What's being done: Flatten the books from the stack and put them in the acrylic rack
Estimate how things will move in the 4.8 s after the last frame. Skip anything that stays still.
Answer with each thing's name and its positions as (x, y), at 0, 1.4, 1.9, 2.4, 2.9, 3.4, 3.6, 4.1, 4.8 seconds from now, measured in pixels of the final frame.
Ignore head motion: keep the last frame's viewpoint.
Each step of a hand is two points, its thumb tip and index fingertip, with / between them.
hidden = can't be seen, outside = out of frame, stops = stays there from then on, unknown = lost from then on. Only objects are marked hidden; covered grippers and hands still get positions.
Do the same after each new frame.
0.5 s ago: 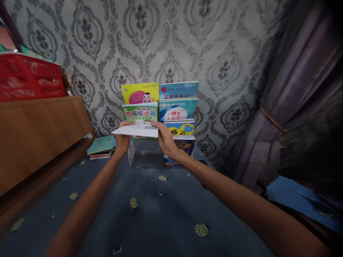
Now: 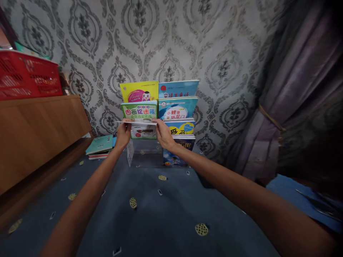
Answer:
left hand: (131, 121)/(132, 124) (131, 124)/(131, 125) (130, 127)/(131, 125) (130, 127)/(129, 124) (131, 127)/(125, 118) stops
right hand: (156, 125)/(149, 121) (155, 112)/(152, 111) (155, 118)/(150, 108) (156, 120)/(151, 110) (158, 124)/(153, 115) (156, 126)/(152, 116) (155, 126)/(151, 117) (155, 127)/(150, 119) (155, 128)/(150, 120)

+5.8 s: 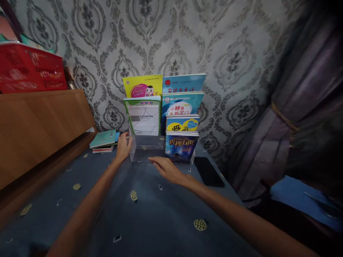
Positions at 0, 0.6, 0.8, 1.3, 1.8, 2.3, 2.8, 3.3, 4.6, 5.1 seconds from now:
teal Journey to the West book: (103, 138) (105, 137) (105, 138) (105, 137) (105, 139) (104, 143) (106, 155) (111, 168) (122, 180) (139, 183)
left hand: (130, 138)/(130, 133) (113, 145)/(111, 139) (112, 145)/(112, 141) (110, 144)/(110, 141) (107, 148)/(109, 143) (104, 150)/(106, 146) (108, 162)/(110, 159) (115, 171)/(114, 168) (112, 165)/(108, 167) (123, 173)/(117, 174)
right hand: (154, 163)/(147, 159) (158, 181)/(151, 178) (158, 182)/(152, 178) (158, 182)/(152, 178) (158, 182)/(152, 178) (158, 181)/(151, 178) (158, 182)/(151, 179) (158, 181)/(151, 179) (160, 181)/(153, 178) (166, 175)/(161, 171)

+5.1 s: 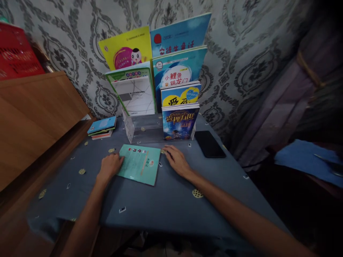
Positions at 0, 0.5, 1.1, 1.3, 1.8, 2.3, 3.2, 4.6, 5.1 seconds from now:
teal Journey to the West book: (138, 163) (162, 166) (167, 166) (168, 167) (168, 166) (167, 166) (168, 167) (159, 173) (161, 175)
left hand: (123, 156)/(118, 157) (142, 162)/(138, 164) (162, 156)/(164, 153) (163, 156)/(164, 153) (162, 157)/(164, 152) (154, 152)/(151, 156) (152, 151)/(149, 156) (168, 156)/(171, 152) (161, 156)/(166, 150)
right hand: (166, 153)/(160, 150) (173, 149)/(167, 147) (167, 156)/(161, 151) (167, 157)/(161, 152) (173, 155)/(167, 151) (180, 155)/(173, 150) (180, 156)/(174, 150) (181, 187)/(174, 184) (166, 156)/(163, 149)

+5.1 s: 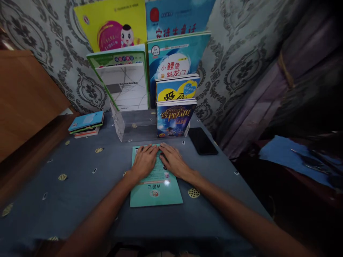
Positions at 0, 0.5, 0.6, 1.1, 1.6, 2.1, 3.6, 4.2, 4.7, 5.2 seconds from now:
teal Journey to the West book: (154, 175) (154, 174) (154, 174) (154, 174) (154, 174) (153, 174) (155, 167) (153, 162) stops
left hand: (155, 155)/(159, 149) (152, 154)/(155, 150) (150, 153)/(151, 152) (143, 149)/(140, 153) (148, 151)/(148, 150) (162, 153)/(166, 146) (183, 206)/(186, 176) (180, 190)/(188, 175) (180, 190)/(188, 176) (179, 184)/(182, 171)
right hand: (160, 155)/(156, 148) (161, 156)/(156, 148) (161, 156)/(156, 148) (162, 156)/(158, 148) (169, 145)/(165, 137) (171, 142)/(167, 136) (170, 144)/(166, 137) (170, 143)/(165, 139) (168, 144)/(162, 146) (168, 145)/(162, 147)

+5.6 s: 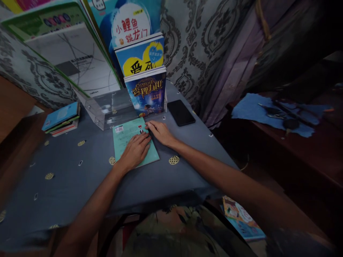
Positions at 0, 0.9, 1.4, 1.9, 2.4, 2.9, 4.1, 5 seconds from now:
teal Journey to the West book: (134, 143) (134, 144) (134, 144) (133, 143) (133, 144) (133, 144) (148, 175) (143, 160)
left hand: (149, 145)/(153, 138) (138, 145)/(142, 140) (120, 137)/(124, 131) (120, 137)/(123, 132) (120, 137)/(124, 132) (120, 138)/(123, 131) (131, 162)/(135, 151) (106, 169)/(124, 157)
right hand: (147, 123)/(143, 127) (146, 129)/(141, 129) (142, 140)/(138, 138) (123, 180)/(116, 176) (131, 184)/(120, 175) (147, 174)/(135, 166) (173, 202)/(159, 198) (157, 158)/(157, 151)

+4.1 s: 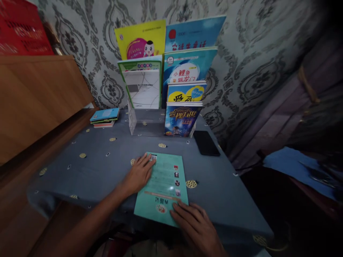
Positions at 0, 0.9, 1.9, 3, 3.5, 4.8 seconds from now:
teal Journey to the West book: (163, 186) (172, 165) (163, 157) (161, 160) (160, 160) (161, 157)
left hand: (150, 168)/(156, 160) (139, 161)/(150, 159) (149, 143)/(147, 139) (151, 141)/(154, 137) (151, 141)/(153, 138) (174, 185)/(180, 176)
right hand: (182, 222)/(169, 211) (189, 165)/(187, 161) (172, 152)/(176, 158) (160, 147)/(157, 140) (172, 145)/(167, 139) (173, 144)/(167, 140)

